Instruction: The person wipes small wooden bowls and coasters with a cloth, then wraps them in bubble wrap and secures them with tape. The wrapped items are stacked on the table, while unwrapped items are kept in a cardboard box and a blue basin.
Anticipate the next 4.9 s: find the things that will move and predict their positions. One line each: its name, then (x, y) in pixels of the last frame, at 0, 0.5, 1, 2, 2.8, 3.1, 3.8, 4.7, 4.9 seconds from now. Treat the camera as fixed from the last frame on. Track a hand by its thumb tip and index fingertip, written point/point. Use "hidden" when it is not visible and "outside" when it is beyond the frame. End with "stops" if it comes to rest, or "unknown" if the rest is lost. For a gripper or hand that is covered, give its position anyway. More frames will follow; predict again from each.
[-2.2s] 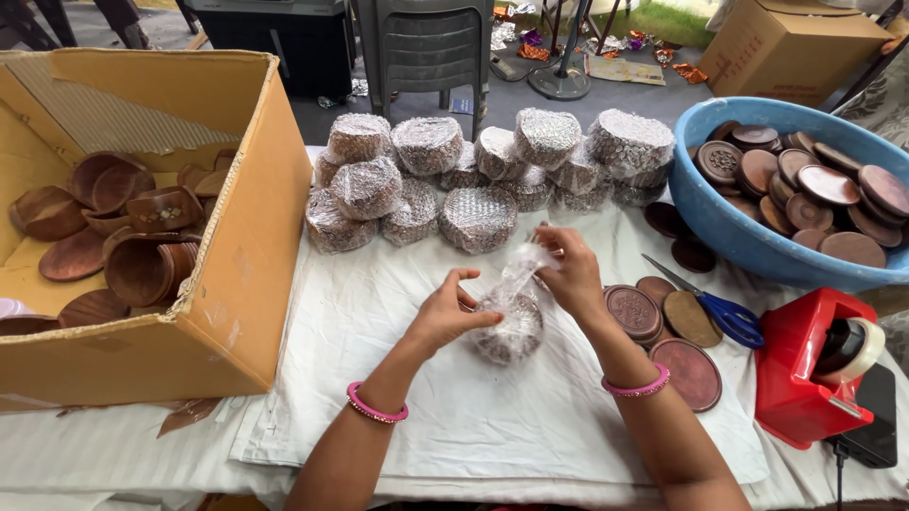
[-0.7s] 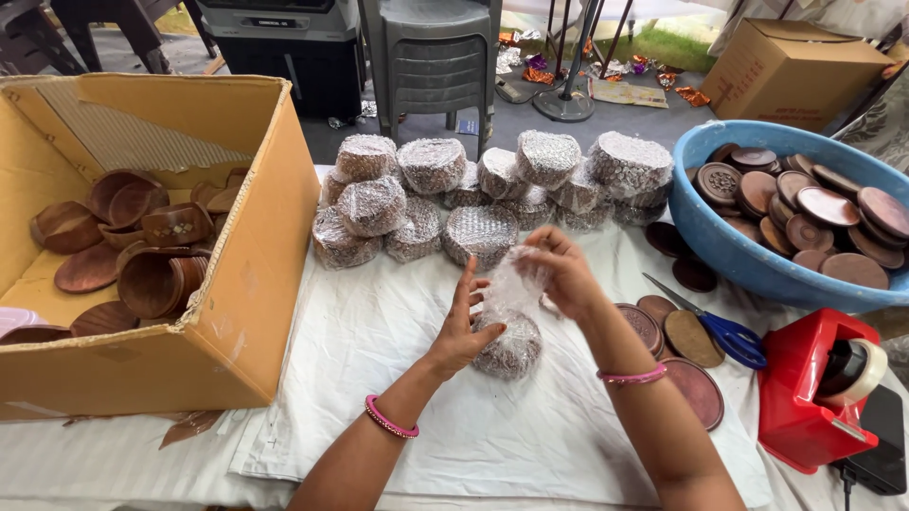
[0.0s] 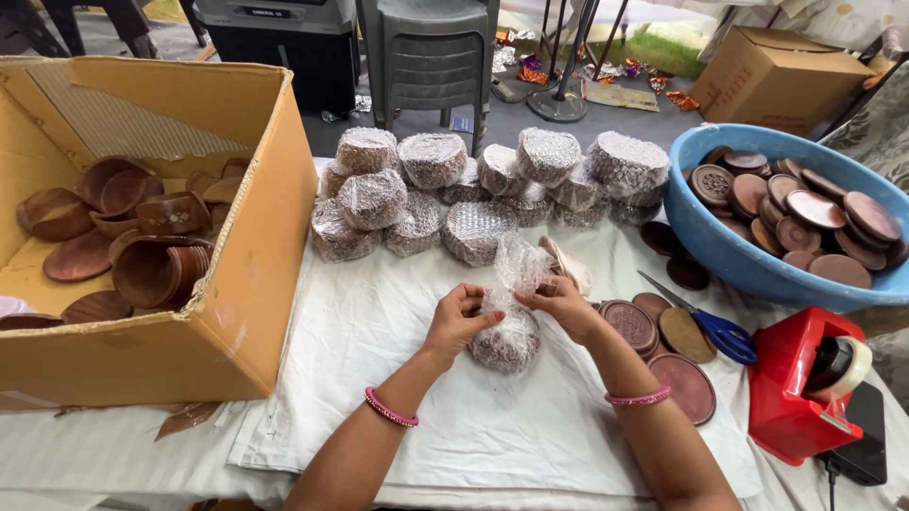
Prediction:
left hand: (501, 315)/(490, 295) (495, 309)/(490, 300) (502, 329)/(498, 310) (490, 330)/(492, 316) (499, 346)/(517, 321) (499, 351)/(515, 341) (498, 348)/(506, 332) (493, 384)/(521, 307) (499, 357)/(516, 303)
right hand: (517, 299)/(514, 293) (498, 328)/(503, 292) (513, 303)/(503, 292) (526, 339)/(504, 319) (541, 303)/(538, 290) (514, 325)/(507, 309) (518, 325)/(511, 310) (508, 363)/(505, 341) (513, 351)/(505, 335)

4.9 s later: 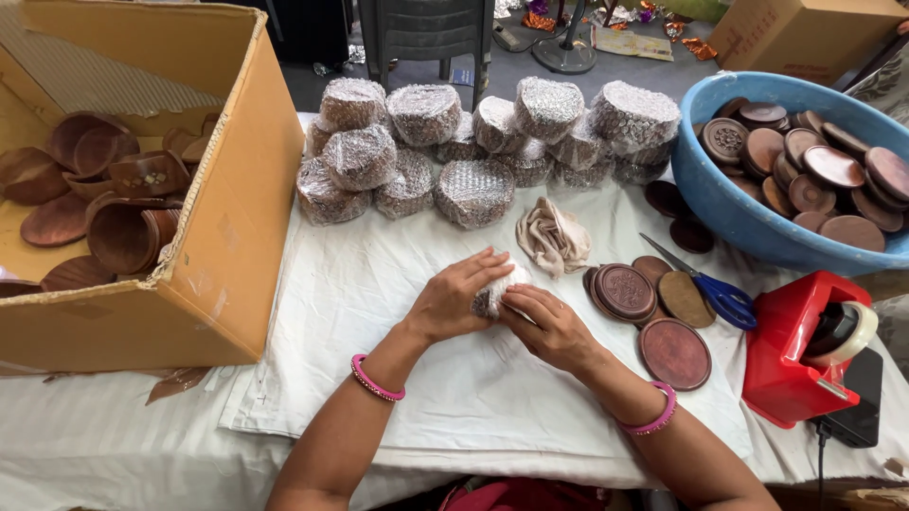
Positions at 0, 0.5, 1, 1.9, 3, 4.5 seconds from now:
bubble-wrapped wooden bowl: (496, 294) (487, 276) stops
left hand: (494, 329)/(513, 273) (478, 282)/(472, 259) (477, 278)/(484, 268) (484, 279)/(474, 243) (474, 277)/(477, 269) (466, 283)/(482, 260)
right hand: (509, 323)/(501, 308) (502, 310)/(503, 292) (526, 263)/(525, 256) (492, 268)/(500, 246) (508, 287)/(494, 269) (487, 304)/(480, 286)

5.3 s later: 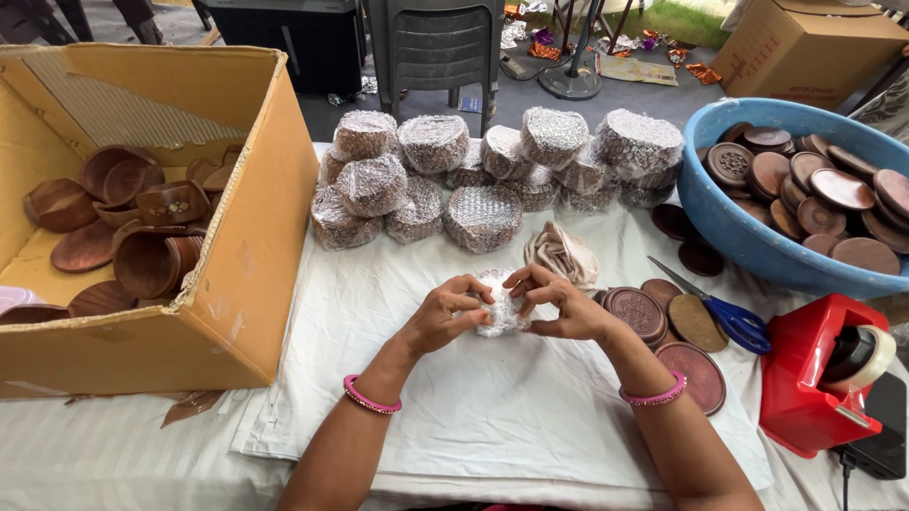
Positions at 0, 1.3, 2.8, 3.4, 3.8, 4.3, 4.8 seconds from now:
left hand: (481, 319)/(487, 323) (505, 324)/(499, 305) (522, 336)/(540, 316) (519, 335)/(531, 310) stops
right hand: (525, 330)/(522, 322) (534, 319)/(515, 309) (880, 404)/(863, 424) (877, 399)/(867, 403) (891, 418)/(880, 414) (835, 435)/(834, 432) (819, 440)/(820, 440)

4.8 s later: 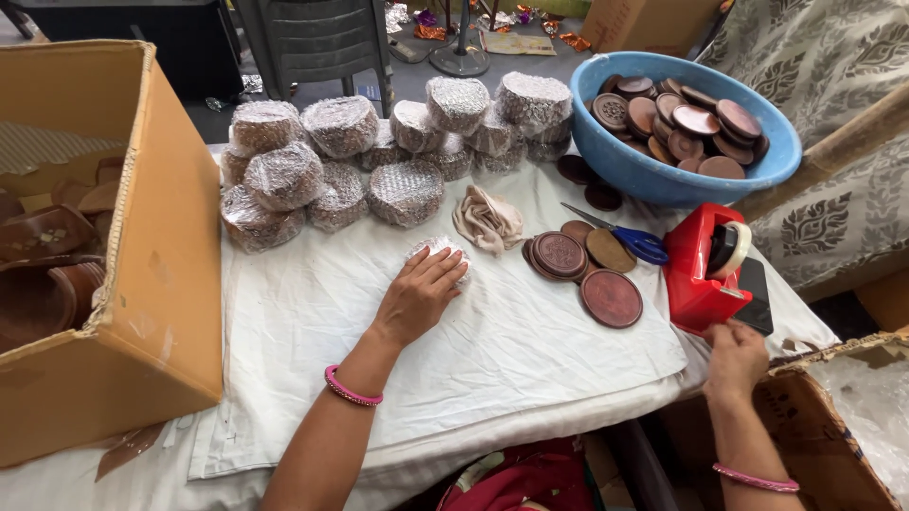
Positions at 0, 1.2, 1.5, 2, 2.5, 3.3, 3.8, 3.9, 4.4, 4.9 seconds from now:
left hand: (457, 291)/(464, 265) (447, 294)/(428, 241) (449, 299)/(439, 262) (449, 294)/(438, 277) (448, 299)/(437, 277) (442, 297)/(442, 259) (450, 291)/(438, 277) (451, 292)/(436, 279) (451, 297)/(446, 270) (450, 300)/(450, 258)
right hand: (715, 325)/(716, 324) (449, 266)/(453, 289) (454, 267)/(455, 289) (456, 287)/(455, 297) (458, 317)/(473, 298) (460, 301)/(457, 286) (468, 303)/(461, 299) (468, 307)/(466, 300) (473, 300)/(471, 292) (460, 297)/(467, 284)

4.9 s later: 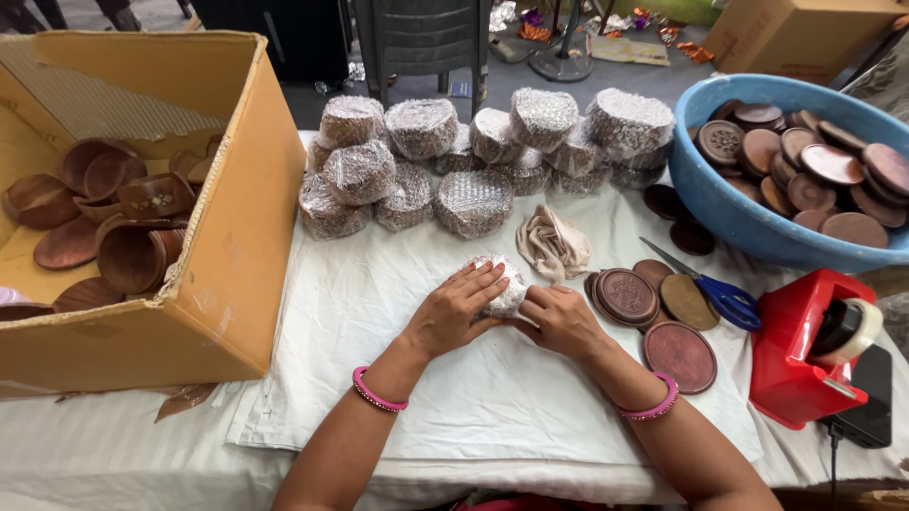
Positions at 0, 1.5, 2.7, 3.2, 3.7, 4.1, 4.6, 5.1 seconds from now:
left hand: (499, 318)/(506, 277) (496, 314)/(494, 261) (495, 315)/(484, 246) (488, 314)/(480, 248) (485, 310)/(494, 277) stops
right hand: (510, 317)/(520, 305) (881, 378)/(869, 375) (680, 343)/(672, 340) (512, 273)/(489, 288) (509, 289)/(489, 302) (500, 305)/(494, 314) (497, 313)/(493, 326) (508, 327)/(500, 350)

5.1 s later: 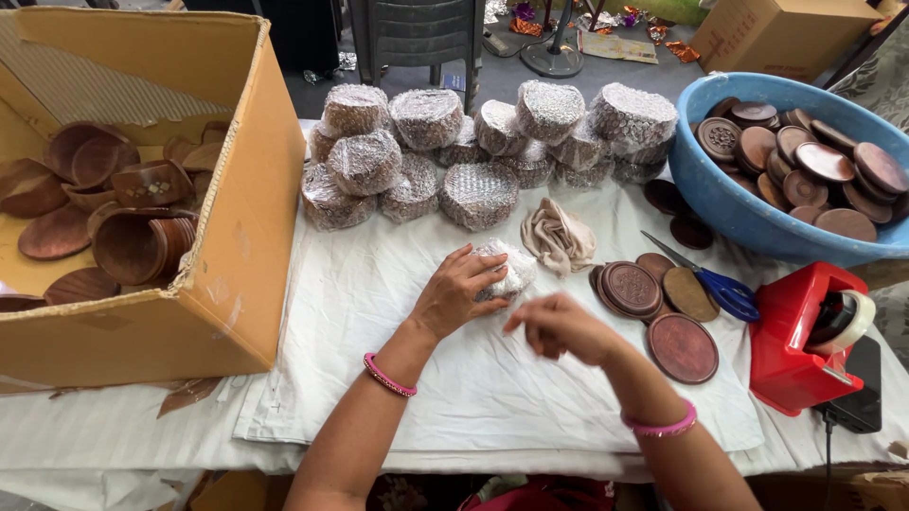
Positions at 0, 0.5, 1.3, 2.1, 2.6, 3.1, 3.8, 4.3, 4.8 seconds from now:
bubble-wrapped wooden bowl: (501, 271) (503, 270) (489, 242) (487, 265) (488, 268) (486, 193) (474, 70) (483, 76) (483, 75)
left hand: (504, 305)/(504, 272) (503, 307)/(508, 270) (480, 258)/(466, 235) (459, 239)/(455, 242) (457, 236)/(455, 242) (420, 213)/(439, 224) (445, 212)/(453, 232) stops
right hand: (518, 317)/(510, 339) (534, 221)/(530, 216) (547, 240)/(533, 225) (495, 272)/(508, 224) (485, 312)/(504, 230) (482, 238)/(508, 186) (462, 96)/(503, 59) (473, 116)/(504, 51) (480, 112)/(508, 32)

